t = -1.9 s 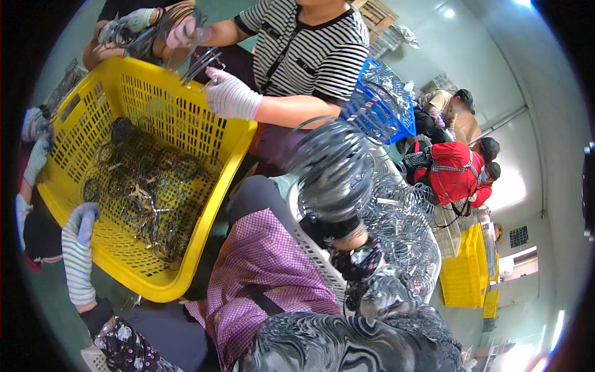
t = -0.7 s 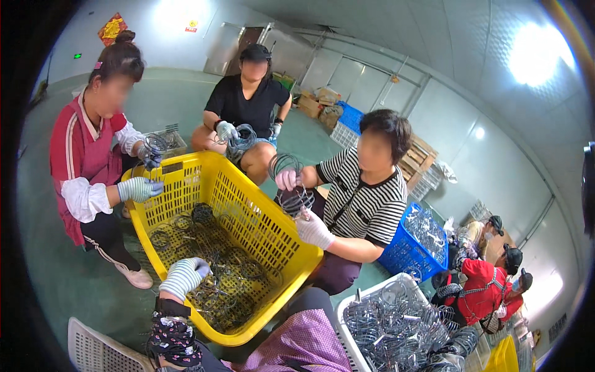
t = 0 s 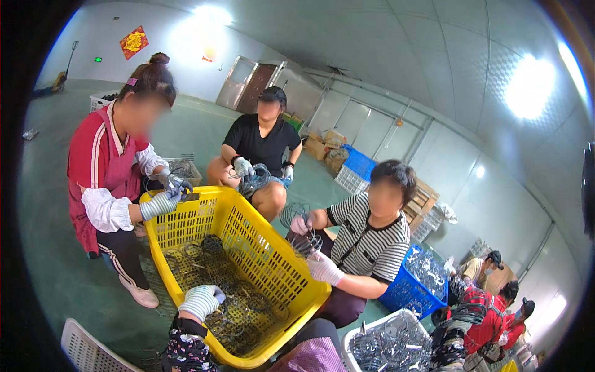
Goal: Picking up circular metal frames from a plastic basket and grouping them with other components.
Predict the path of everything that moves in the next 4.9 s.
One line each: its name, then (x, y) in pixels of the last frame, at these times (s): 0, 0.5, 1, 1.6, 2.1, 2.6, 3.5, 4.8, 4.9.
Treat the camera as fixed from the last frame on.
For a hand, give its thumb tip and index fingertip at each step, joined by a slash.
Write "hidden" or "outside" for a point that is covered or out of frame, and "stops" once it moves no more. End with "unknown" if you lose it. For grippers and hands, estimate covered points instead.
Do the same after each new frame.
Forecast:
bundle of gray rings: (424, 330) (381, 283) (263, 339) (228, 319) (279, 269) (264, 306) (242, 319) (283, 299) (285, 297)
three-pronged metal rack: hidden hidden hidden hidden (216, 279) (216, 279) (224, 282) (228, 266) (235, 269)
left hand: (226, 296)/(220, 293) (231, 284)/(226, 282) (206, 278)/(203, 276) (202, 280)/(199, 278) (203, 279)/(199, 276) (203, 280)/(200, 277) (211, 283)/(207, 281) (231, 297)/(226, 291) (235, 301)/(229, 293)
right hand: (318, 250)/(321, 261) (343, 260)/(332, 263) (259, 326)/(248, 327) (226, 290)/(225, 297) (282, 259)/(276, 261) (255, 289)/(252, 294) (243, 306)/(244, 304) (284, 277)/(273, 279) (286, 276)/(276, 276)

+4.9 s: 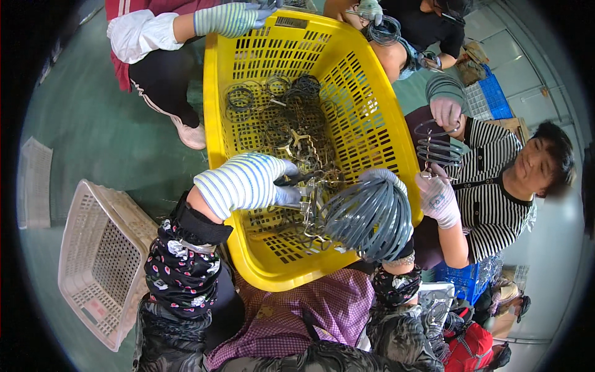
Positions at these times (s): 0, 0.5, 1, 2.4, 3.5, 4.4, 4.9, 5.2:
bundle of gray rings: (370, 219) (369, 225) (403, 199) (331, 241) (379, 203) (314, 274) (318, 269) (331, 270)
three-pronged metal rack: (314, 197) (338, 219) (346, 203) (332, 147) (449, 210) (312, 224) (335, 232) (339, 241)
gray ring: hidden (314, 156) (334, 153) hidden hidden hidden hidden hidden
gray ring: hidden hidden hidden hidden hidden (306, 181) (310, 202) (305, 206)
left hand: (298, 191)/(295, 173) (301, 132)/(306, 114) (320, 205)/(314, 191) (313, 155)/(298, 156) (313, 134)/(305, 127) (318, 128)/(321, 122) (308, 167)/(305, 159) (287, 176)/(284, 167)
right hand: (389, 188)/(375, 180) (394, 206)/(377, 190) (409, 196)/(400, 175) (357, 189)/(351, 165) (398, 188)/(386, 177) (310, 254)/(300, 244) (322, 247)/(313, 238) (332, 243)/(326, 237)

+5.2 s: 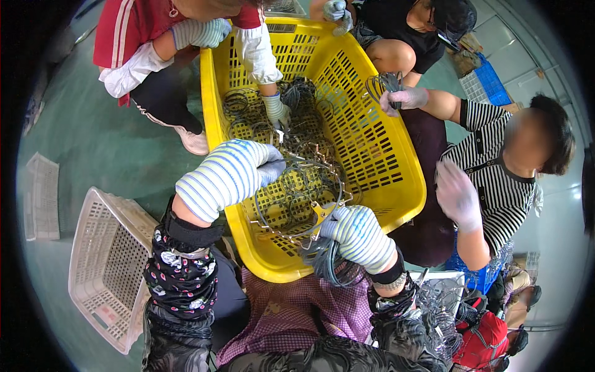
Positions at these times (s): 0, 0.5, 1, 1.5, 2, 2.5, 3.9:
bundle of gray rings: (330, 260) (343, 276) (332, 266) (320, 238) (322, 226) (336, 225) (303, 266)
three-pronged metal rack: (318, 216) (340, 222) (342, 198) (339, 174) (348, 165) (362, 161) (299, 215)
gray ring: (299, 199) (324, 211) (339, 174) (339, 152) (351, 148) (370, 146) (292, 204)
left hand: (279, 171)/(277, 163) (304, 186)/(303, 188) (309, 153)/(310, 179) (306, 129)/(310, 122) (316, 148)/(319, 137) (320, 197)/(327, 193) (283, 122)/(286, 121)
right hand: (329, 234)/(323, 229) (337, 250)/(330, 237) (336, 222)/(320, 224) (341, 187)/(323, 195) (343, 181)/(330, 183) (362, 178)/(347, 172) (306, 246)/(294, 237)

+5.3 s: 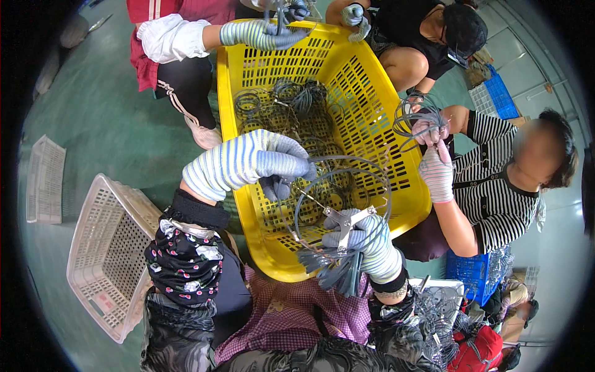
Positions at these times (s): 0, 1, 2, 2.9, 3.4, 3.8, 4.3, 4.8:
bundle of gray rings: (337, 268) (343, 227) (353, 217) (317, 249) (307, 264) (314, 255) (329, 255) (328, 264)
three-pronged metal rack: (346, 219) (369, 165) (403, 184) (329, 195) (313, 214) (320, 204) (306, 221) (341, 212)
gray ring: (341, 212) (379, 152) (431, 172) (333, 184) (308, 203) (318, 196) (307, 207) (336, 205)
gray ring: (339, 191) (383, 142) (443, 171) (333, 172) (308, 194) (318, 187) (300, 200) (337, 195)
gray ring: hidden hidden hidden (308, 140) (302, 172) (310, 177) (296, 190) (338, 177)
left hand: (308, 166)/(305, 176) (330, 194)/(332, 197) (332, 167)/(332, 171) (284, 93)/(292, 103) (302, 118)/(304, 122) (304, 137)/(303, 135) (287, 165)/(280, 169) (312, 158)/(311, 169)
right hand: (333, 244)/(330, 228) (370, 186)/(359, 180) (401, 188)/(390, 173) (326, 228)/(320, 212) (314, 241)/(304, 233) (320, 239)/(312, 228) (330, 238)/(324, 233) (334, 245)/(331, 221)

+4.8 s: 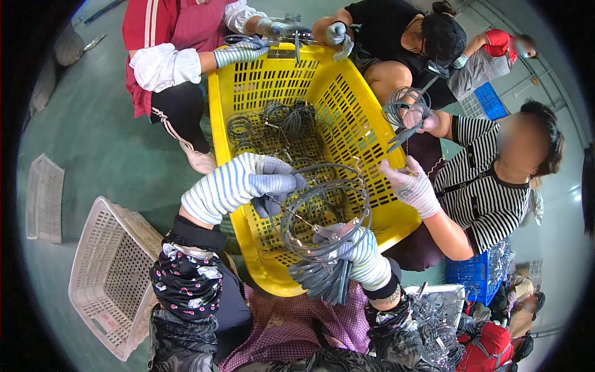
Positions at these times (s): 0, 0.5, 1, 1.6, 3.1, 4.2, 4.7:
bundle of gray rings: (321, 277) (321, 272) (340, 275) (343, 269) (308, 275) stops
three-pronged metal rack: (330, 228) (329, 205) (341, 206) (341, 201) (307, 226) (316, 228) (315, 225)
gray ring: (325, 221) (335, 199) (344, 198) (344, 189) (310, 216) (310, 222) (312, 220)
gray ring: (325, 212) (335, 186) (344, 183) (344, 176) (306, 202) (307, 209) (310, 206)
gray ring: (324, 195) (334, 170) (342, 170) (343, 164) (302, 189) (302, 199) (307, 195)
gray ring: hidden hidden hidden hidden (292, 172) (295, 192) (302, 186)
left hand: (296, 180)/(297, 189) (287, 151)/(300, 151) (296, 190)/(307, 183) (294, 167)/(303, 152) (270, 131)/(278, 134) (279, 167)/(278, 168) (282, 157)/(284, 160)
right hand: (325, 259)/(321, 237) (333, 229)/(316, 232) (418, 163)/(393, 162) (359, 218)/(341, 208) (309, 262)/(303, 248) (319, 256)/(312, 242) (312, 251)/(305, 240)

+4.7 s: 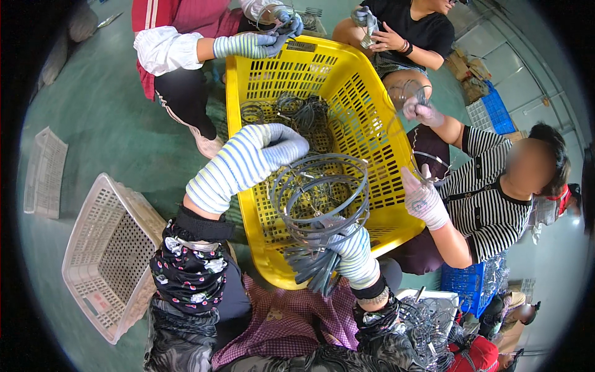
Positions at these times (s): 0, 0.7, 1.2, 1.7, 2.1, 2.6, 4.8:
bundle of gray rings: (314, 265) (318, 253) (327, 310) (443, 303) (476, 361) outside (323, 185)
three-pronged metal rack: (325, 219) (334, 201) (310, 240) (486, 268) (488, 367) (422, 362) hidden
gray ring: (324, 214) (337, 200) hidden hidden hidden hidden hidden
gray ring: (323, 199) (335, 188) hidden hidden hidden hidden hidden
gray ring: (321, 188) (334, 175) hidden hidden hidden hidden hidden
gray ring: (318, 179) (334, 163) hidden hidden hidden hidden hidden
left hand: (303, 146)/(302, 150) (321, 163)/(324, 159) (313, 175)/(308, 168) (294, 151)/(294, 149) (298, 149)/(297, 147) (310, 167)/(308, 167) (289, 146)/(284, 142)
right hand: (321, 245)/(315, 233) (334, 224)/(323, 222) (328, 281)/(310, 281) (470, 296)/(463, 285) (478, 362)/(482, 357) outside (334, 168)/(329, 161)

